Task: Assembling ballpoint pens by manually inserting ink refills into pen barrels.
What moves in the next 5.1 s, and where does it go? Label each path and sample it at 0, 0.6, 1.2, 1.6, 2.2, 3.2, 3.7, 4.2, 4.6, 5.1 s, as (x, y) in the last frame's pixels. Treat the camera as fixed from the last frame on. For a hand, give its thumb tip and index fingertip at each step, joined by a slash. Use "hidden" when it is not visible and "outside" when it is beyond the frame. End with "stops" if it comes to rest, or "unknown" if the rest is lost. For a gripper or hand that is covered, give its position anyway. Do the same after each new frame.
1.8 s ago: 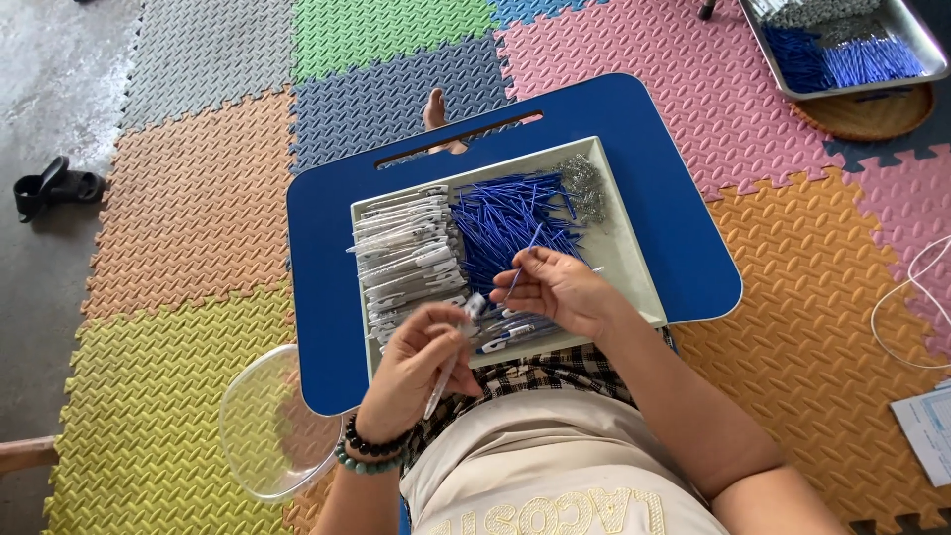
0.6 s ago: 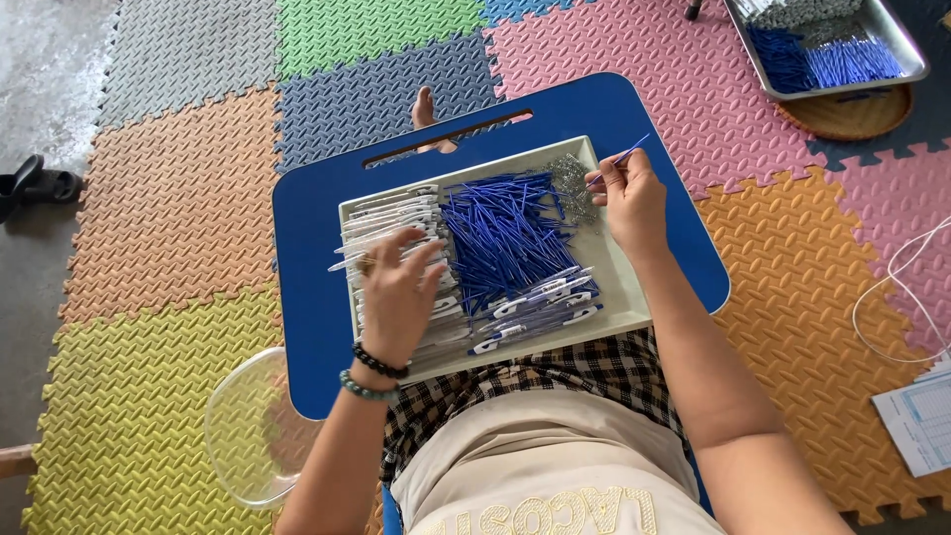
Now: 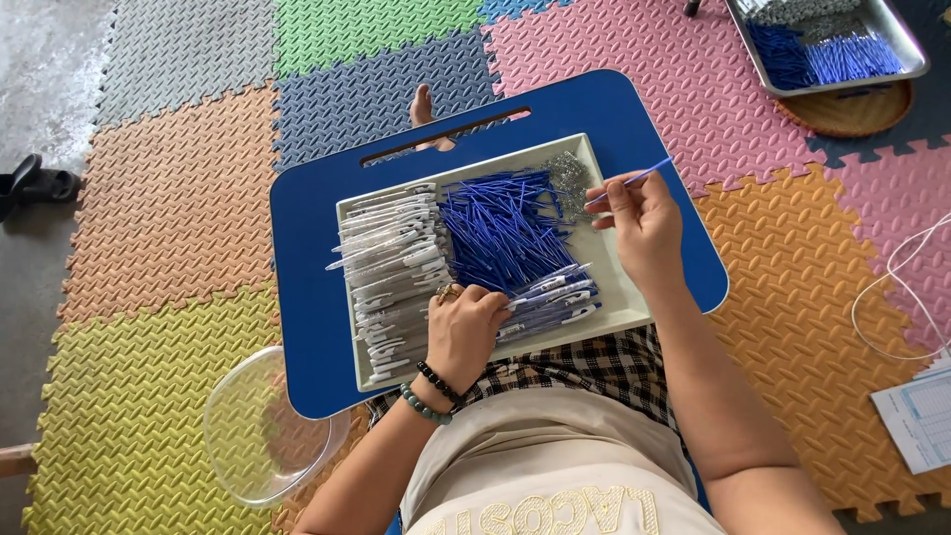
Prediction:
clear pen barrel with white clip: (528, 293) (465, 306) (493, 330) (492, 328) (479, 327) (480, 366) (473, 374) (477, 362) (448, 342) (426, 356)
blue ink refill: (629, 181) (594, 252) (538, 306) (537, 322) hidden hidden hidden hidden hidden hidden
blue ink refill: hidden hidden hidden hidden hidden (505, 265) (483, 275) (497, 261) (501, 275) (503, 273)
left hand: (510, 312)/(508, 304) (434, 285)/(439, 271) (486, 325)/(480, 279) (487, 326)/(475, 279) (473, 321)/(465, 278) (480, 360)/(480, 306) (468, 363)/(470, 304) (476, 349)/(479, 290) (454, 317)/(472, 312) (431, 321)/(441, 306)
right hand: (617, 181)/(610, 186) (551, 260)/(556, 257) (493, 315)/(503, 310) (492, 317)/(505, 318) (507, 276)/(508, 225) (527, 201)/(515, 210) (532, 201)/(524, 208) (489, 283)/(480, 290) (500, 279)/(490, 288) (498, 285)/(494, 284)

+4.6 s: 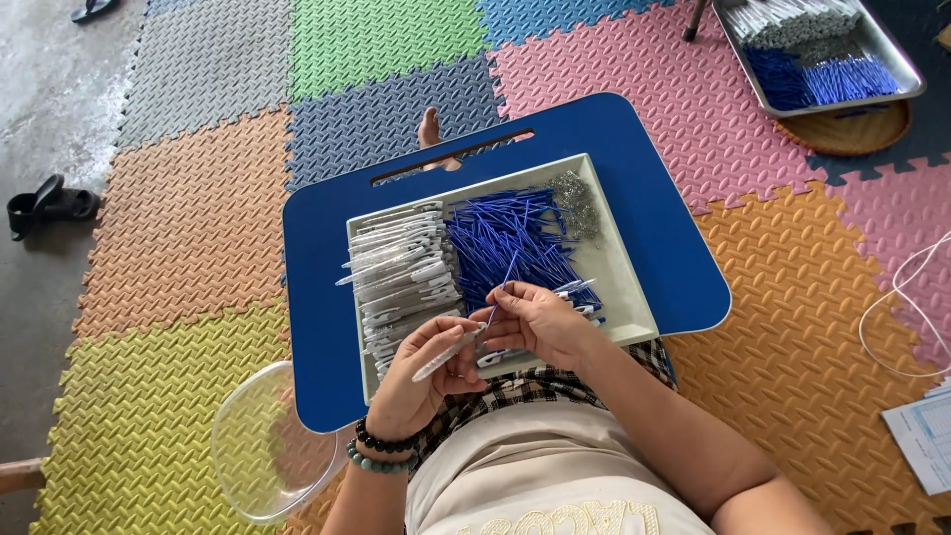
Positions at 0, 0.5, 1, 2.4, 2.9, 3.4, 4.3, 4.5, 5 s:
clear pen barrel with white clip: (449, 354) (428, 368) hidden hidden hidden hidden hidden hidden hidden
clear pen barrel with white clip: hidden hidden hidden (526, 311) (488, 313) (482, 339) stops
blue ink refill: (502, 287) (504, 286) (580, 187) (592, 280) (525, 285) (521, 296) (532, 316) (535, 326) (527, 354)
left hand: (455, 329)/(473, 323) (433, 333)/(442, 318) (385, 265)/(389, 258) (356, 265)/(327, 238) (489, 329)/(495, 295) (485, 335)/(481, 296) stops
right hand: (500, 291)/(491, 300) (499, 297)/(495, 297) (575, 204)/(576, 201) (576, 286)/(574, 282) (521, 291)/(517, 288) (498, 313)/(500, 305) (489, 327)/(492, 321) (487, 329)/(495, 326) (486, 335)/(492, 334)

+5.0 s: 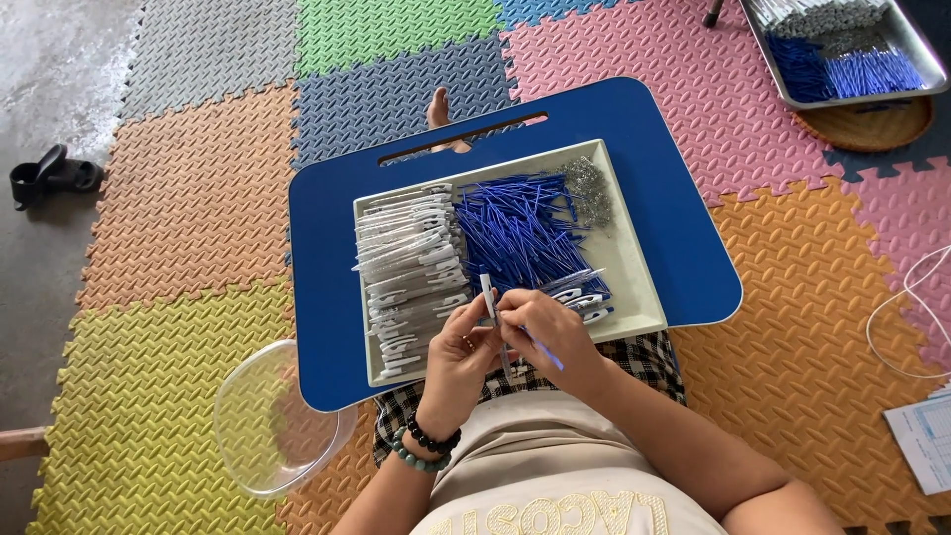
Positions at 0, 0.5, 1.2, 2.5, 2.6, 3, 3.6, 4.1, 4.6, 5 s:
clear pen barrel with white clip: (496, 327) (491, 327) (481, 330) (482, 369) (485, 372) (478, 372) (487, 371) hidden hidden hidden
blue ink refill: (538, 345) (542, 320) (531, 276) hidden hidden hidden hidden hidden hidden hidden
blue ink refill: hidden hidden hidden (516, 265) (515, 266) (494, 271) (515, 266) (630, 184) (629, 204) (596, 275)
left hand: (500, 330)/(490, 290) (494, 329)/(488, 292) (484, 326)/(476, 294) (488, 368)/(488, 311) (489, 372)/(491, 313) (478, 369)/(479, 308) (489, 364)/(496, 318) (406, 296)/(423, 284) (420, 292)/(435, 283) (441, 301)/(452, 288)
right hand: (497, 324)/(504, 324) (499, 318)/(507, 317) (499, 296)/(505, 281) (544, 200)/(535, 208) (537, 203)/(530, 211) (529, 219)/(529, 223) (504, 289)/(503, 285) (600, 197)/(602, 201) (613, 205)/(603, 199) (584, 272)/(589, 273)

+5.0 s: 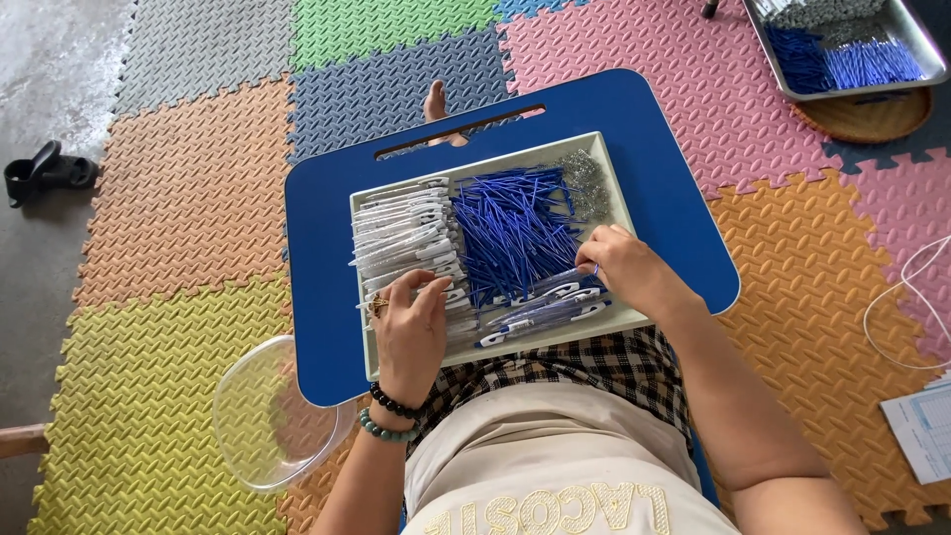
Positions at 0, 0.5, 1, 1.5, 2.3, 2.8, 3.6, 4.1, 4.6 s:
clear pen barrel with white clip: (544, 285) (543, 287) (454, 285) (489, 315) (493, 316) (488, 314) (499, 342) (487, 357) (483, 352)
blue ink refill: (594, 269) (620, 260) (551, 288) (536, 276) (539, 298) (534, 309) hidden hidden hidden
left hand: (439, 295)/(451, 283) (488, 315)/(487, 285) (431, 278)/(443, 265) (493, 320)/(484, 275) (494, 321)/(484, 279) (489, 319)/(478, 278) (501, 342)/(497, 297) (490, 362)/(498, 314) (484, 346)/(486, 303)
right hand: (583, 267)/(588, 268) (590, 262)/(597, 272) (537, 291)/(528, 283) (510, 291)/(512, 286) (491, 306)/(507, 303) (490, 301)/(495, 290) (499, 271)/(500, 280) (533, 215)/(526, 222) (495, 280)/(484, 294)

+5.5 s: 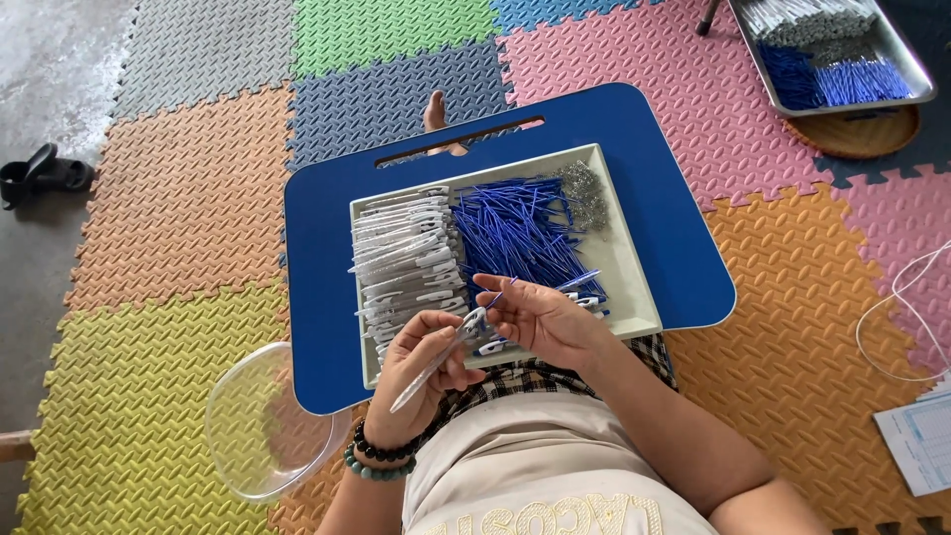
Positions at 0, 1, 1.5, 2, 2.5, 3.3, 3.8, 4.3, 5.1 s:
clear pen barrel with white clip: (438, 360) (437, 316) (416, 302) (242, 334) (280, 317) (289, 306) (320, 291) (459, 299) hidden
blue ink refill: (499, 294) (513, 288) (514, 285) (537, 280) (545, 284) (551, 282) (554, 287) (538, 280) (593, 275)
left hand: (444, 329)/(456, 320) (406, 313)/(443, 299) (403, 306)/(416, 291) (230, 332)/(230, 328) (284, 309)/(288, 310) (300, 303)/(303, 304) (340, 297)/(334, 302) (444, 306)/(449, 300) (374, 294)/(366, 261)
right hand: (511, 276)/(481, 278) (520, 279)/(505, 280) (528, 272)/(509, 274) (552, 266)/(535, 271) (563, 265)/(543, 272) (568, 266)/(551, 272) (553, 269)/(531, 271) (517, 284)/(514, 270) (587, 283)/(588, 276)

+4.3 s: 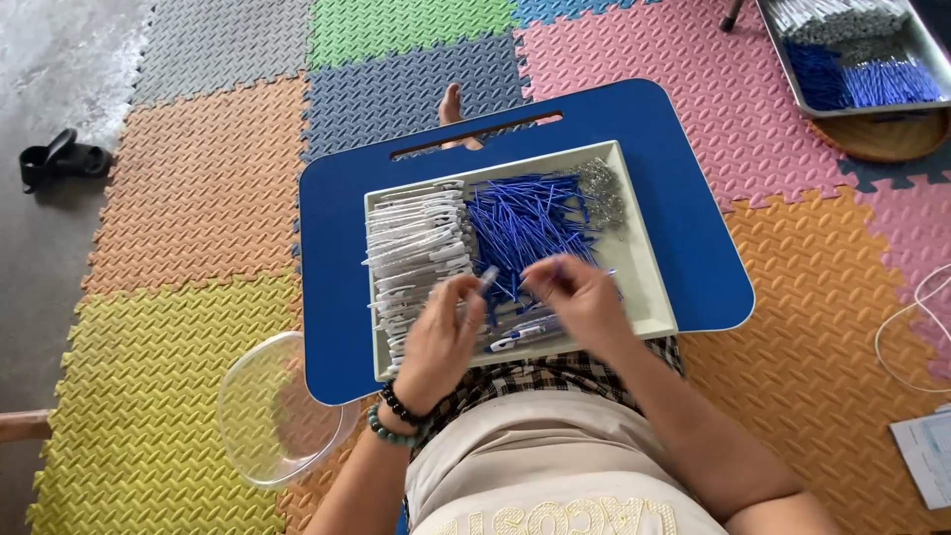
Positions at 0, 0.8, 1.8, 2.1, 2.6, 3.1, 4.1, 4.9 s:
clear pen barrel with white clip: hidden (568, 293) (572, 294) (551, 286) (481, 334) (507, 341) stops
blue ink refill: (556, 276) (611, 273) (611, 276) (600, 273) (580, 272) (565, 296) (557, 346) hidden
left hand: (461, 300)/(465, 295) (391, 286)/(384, 253) (408, 289)/(386, 253) (494, 305)/(484, 272) (461, 307)/(465, 283) (500, 336)/(496, 287) (506, 335)/(493, 283) (515, 335)/(516, 297)
right hand: (535, 280)/(532, 266) (604, 282)/(605, 274) (605, 284)/(608, 275) (581, 290)/(581, 285) (579, 272)/(556, 296) (530, 311)/(528, 310) (515, 332)/(519, 332) (518, 276)/(525, 289)

